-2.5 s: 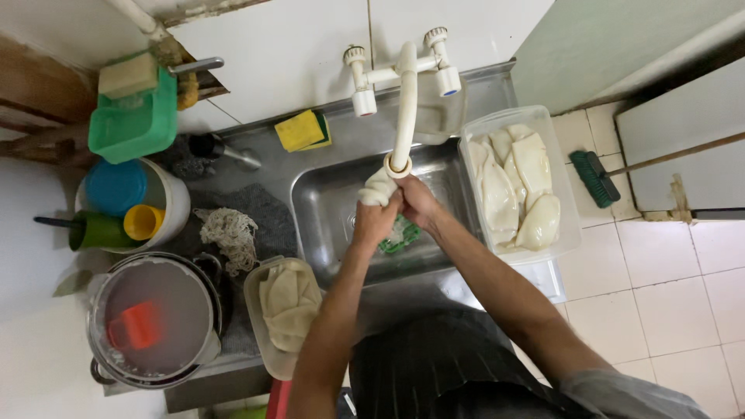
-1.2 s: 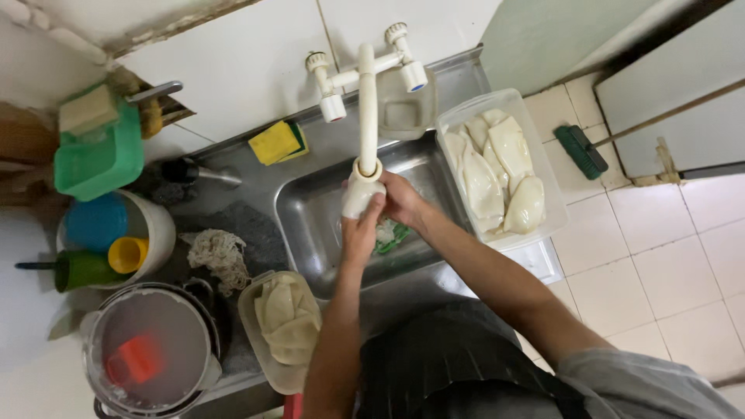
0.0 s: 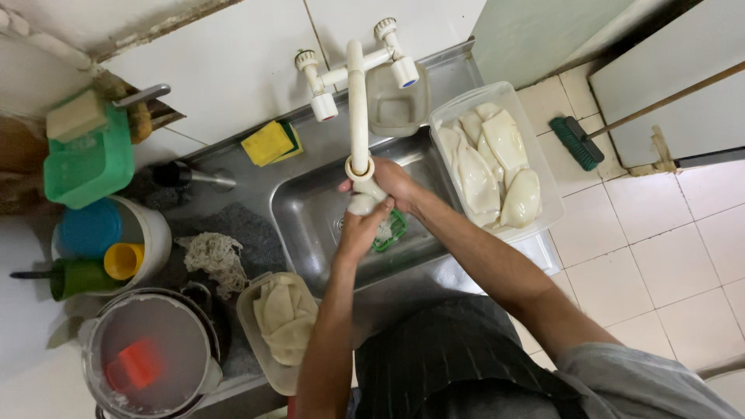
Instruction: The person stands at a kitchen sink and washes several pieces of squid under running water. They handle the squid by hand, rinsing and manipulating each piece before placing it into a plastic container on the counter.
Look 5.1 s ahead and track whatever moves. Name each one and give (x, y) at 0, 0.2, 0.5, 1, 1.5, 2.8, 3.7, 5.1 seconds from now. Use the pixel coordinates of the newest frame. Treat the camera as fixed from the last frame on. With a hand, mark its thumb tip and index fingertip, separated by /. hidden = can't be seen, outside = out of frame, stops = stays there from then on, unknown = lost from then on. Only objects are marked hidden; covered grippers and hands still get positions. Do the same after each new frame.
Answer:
white squid tube: (365, 198) (372, 197) (375, 188) (382, 192) (375, 194) (422, 164) (411, 165) (365, 198)
left hand: (393, 207)/(391, 207) (404, 219)/(394, 218) (391, 206)/(389, 220) (391, 232)/(396, 228) (375, 241)/(380, 239) (376, 241)/(374, 249) (389, 227)/(392, 220) (349, 208)/(350, 207)
right hand: (358, 160)/(346, 180) (361, 143)/(351, 161) (372, 136)/(364, 154) (373, 144)/(363, 164) (388, 140)/(381, 159) (443, 118)/(422, 143) (422, 122)/(407, 147) (351, 185)/(350, 183)

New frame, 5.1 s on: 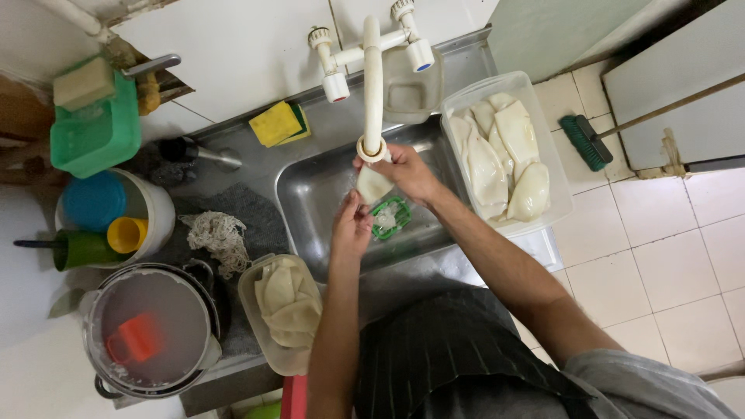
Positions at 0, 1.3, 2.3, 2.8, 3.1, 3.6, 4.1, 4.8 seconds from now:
white squid tube: (374, 183) (357, 192) (370, 184) (355, 179) (366, 193) (405, 180) (398, 176) (399, 201)
left hand: (356, 193)/(357, 192) (353, 204)/(360, 203) (374, 205)/(369, 212) (359, 197)/(356, 204) (362, 215)/(360, 222) (410, 215)/(402, 209) (397, 196)/(396, 215) (394, 233)/(396, 220)
right hand: (361, 167)/(359, 166) (418, 138)/(397, 142) (354, 145)/(355, 151) (350, 147)/(345, 158) (366, 163)/(364, 166) (412, 151)/(399, 149) (397, 144)/(392, 139) (421, 185)/(416, 193)

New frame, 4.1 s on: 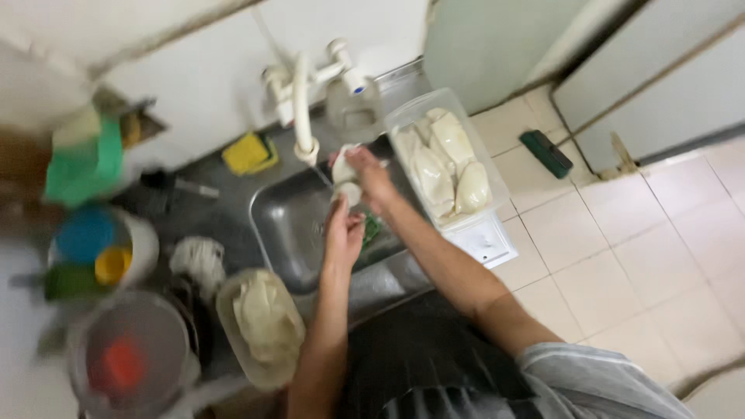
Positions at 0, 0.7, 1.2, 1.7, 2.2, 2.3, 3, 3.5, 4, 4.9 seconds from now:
white squid tube: (346, 177) (356, 203) (346, 203) (338, 198) (284, 270) (259, 287) (240, 306) stops
white squid tube: (473, 187) (473, 187) (473, 187) (473, 187) (473, 187) (478, 183) (468, 182) (340, 184) (343, 186) (336, 184)
left hand: (347, 195)/(349, 212) (351, 231)/(353, 220) (338, 234)/(327, 241) (324, 247)/(318, 235) (277, 290)/(272, 285) (252, 307)/(246, 303) (345, 190)/(342, 181) (326, 176)/(313, 172) (331, 172)/(328, 171) (322, 176)/(321, 172)
right hand: (339, 148)/(337, 147) (367, 183)/(365, 191) (350, 184)/(358, 174) (334, 179)/(334, 178) (372, 177)/(366, 179) (438, 168)/(430, 163) (462, 171)/(469, 162) (318, 192)/(318, 181) (326, 196)/(326, 177) (328, 189)/(322, 180)

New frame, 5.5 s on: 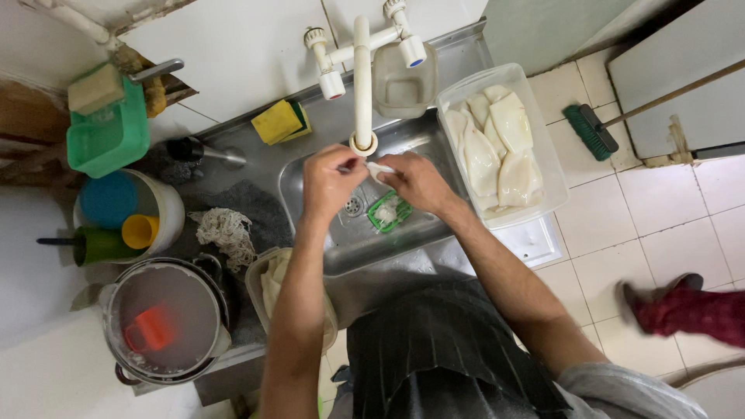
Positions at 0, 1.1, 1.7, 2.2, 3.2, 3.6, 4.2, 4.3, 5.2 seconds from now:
white squid tube: (380, 172) (367, 172) (380, 169) (379, 160) (391, 156) (394, 155) (370, 176) (367, 177) (371, 172)
left hand: (363, 168)/(367, 167) (350, 185)/(351, 185) (389, 195)/(386, 192) (369, 185)/(362, 183) (381, 187)/(380, 187) (374, 180)/(371, 175) (363, 184)/(361, 185) (355, 185)/(350, 186) (394, 168)/(379, 159)
right hand: (381, 181)/(373, 175) (356, 156)/(359, 147) (378, 140)/(383, 142) (361, 176)/(378, 143) (373, 181)/(389, 136) (380, 169)/(402, 136) (358, 169)/(371, 160) (356, 168)/(363, 159) (367, 142)/(357, 161)

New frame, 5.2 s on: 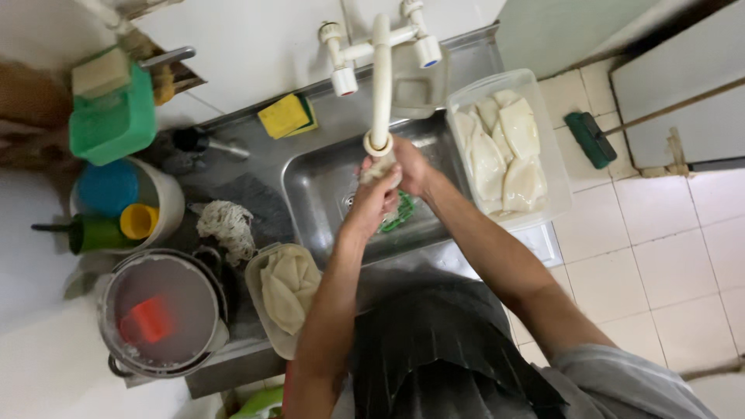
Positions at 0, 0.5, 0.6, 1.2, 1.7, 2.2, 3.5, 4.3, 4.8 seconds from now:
white squid tube: (378, 170) (370, 172) (368, 179) (372, 181) (380, 185) (371, 175) (415, 164) (419, 157) (366, 177)
left hand: (402, 168)/(386, 158) (385, 177)/(381, 172) (384, 188)/(375, 195) (396, 194)/(394, 190) (401, 206)/(392, 210) (376, 195)/(367, 200) (369, 148)/(370, 150) (406, 196)/(405, 189) (353, 188)/(352, 191)
right hand: (377, 140)/(365, 159) (381, 135)/(365, 162) (371, 147)/(357, 169) (364, 158)/(360, 167) (396, 120)/(390, 144) (369, 150)/(364, 151) (424, 137)/(409, 141) (416, 151)/(412, 142) (362, 171)/(360, 164)

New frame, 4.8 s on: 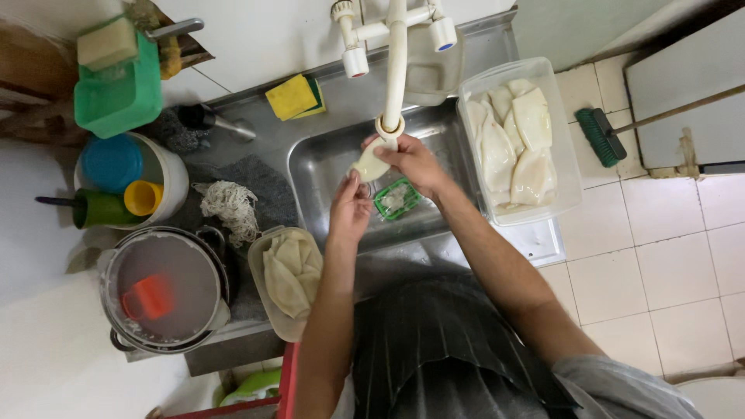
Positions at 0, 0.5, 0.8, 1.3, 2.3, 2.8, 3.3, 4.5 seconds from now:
white squid tube: (374, 161) (393, 155) (392, 160) (391, 158) (280, 277) (301, 273) (291, 275) (291, 275)
white squid tube: (533, 178) (533, 178) (533, 178) (533, 178) (533, 178) (538, 173) (446, 152) (396, 163)
left hand: (360, 172)/(359, 176) (371, 171)/(374, 187) (370, 155)/(393, 174) (384, 192)/(379, 194) (285, 266)/(276, 261) (298, 284)/(289, 294) (402, 184)/(400, 177) (389, 160)/(391, 157)
right hand: (370, 155)/(368, 148) (407, 121)/(393, 131) (374, 144)/(370, 155) (394, 115)/(377, 134) (375, 136)/(367, 140) (541, 184)/(552, 164) (445, 172)/(442, 175) (398, 167)/(390, 162)

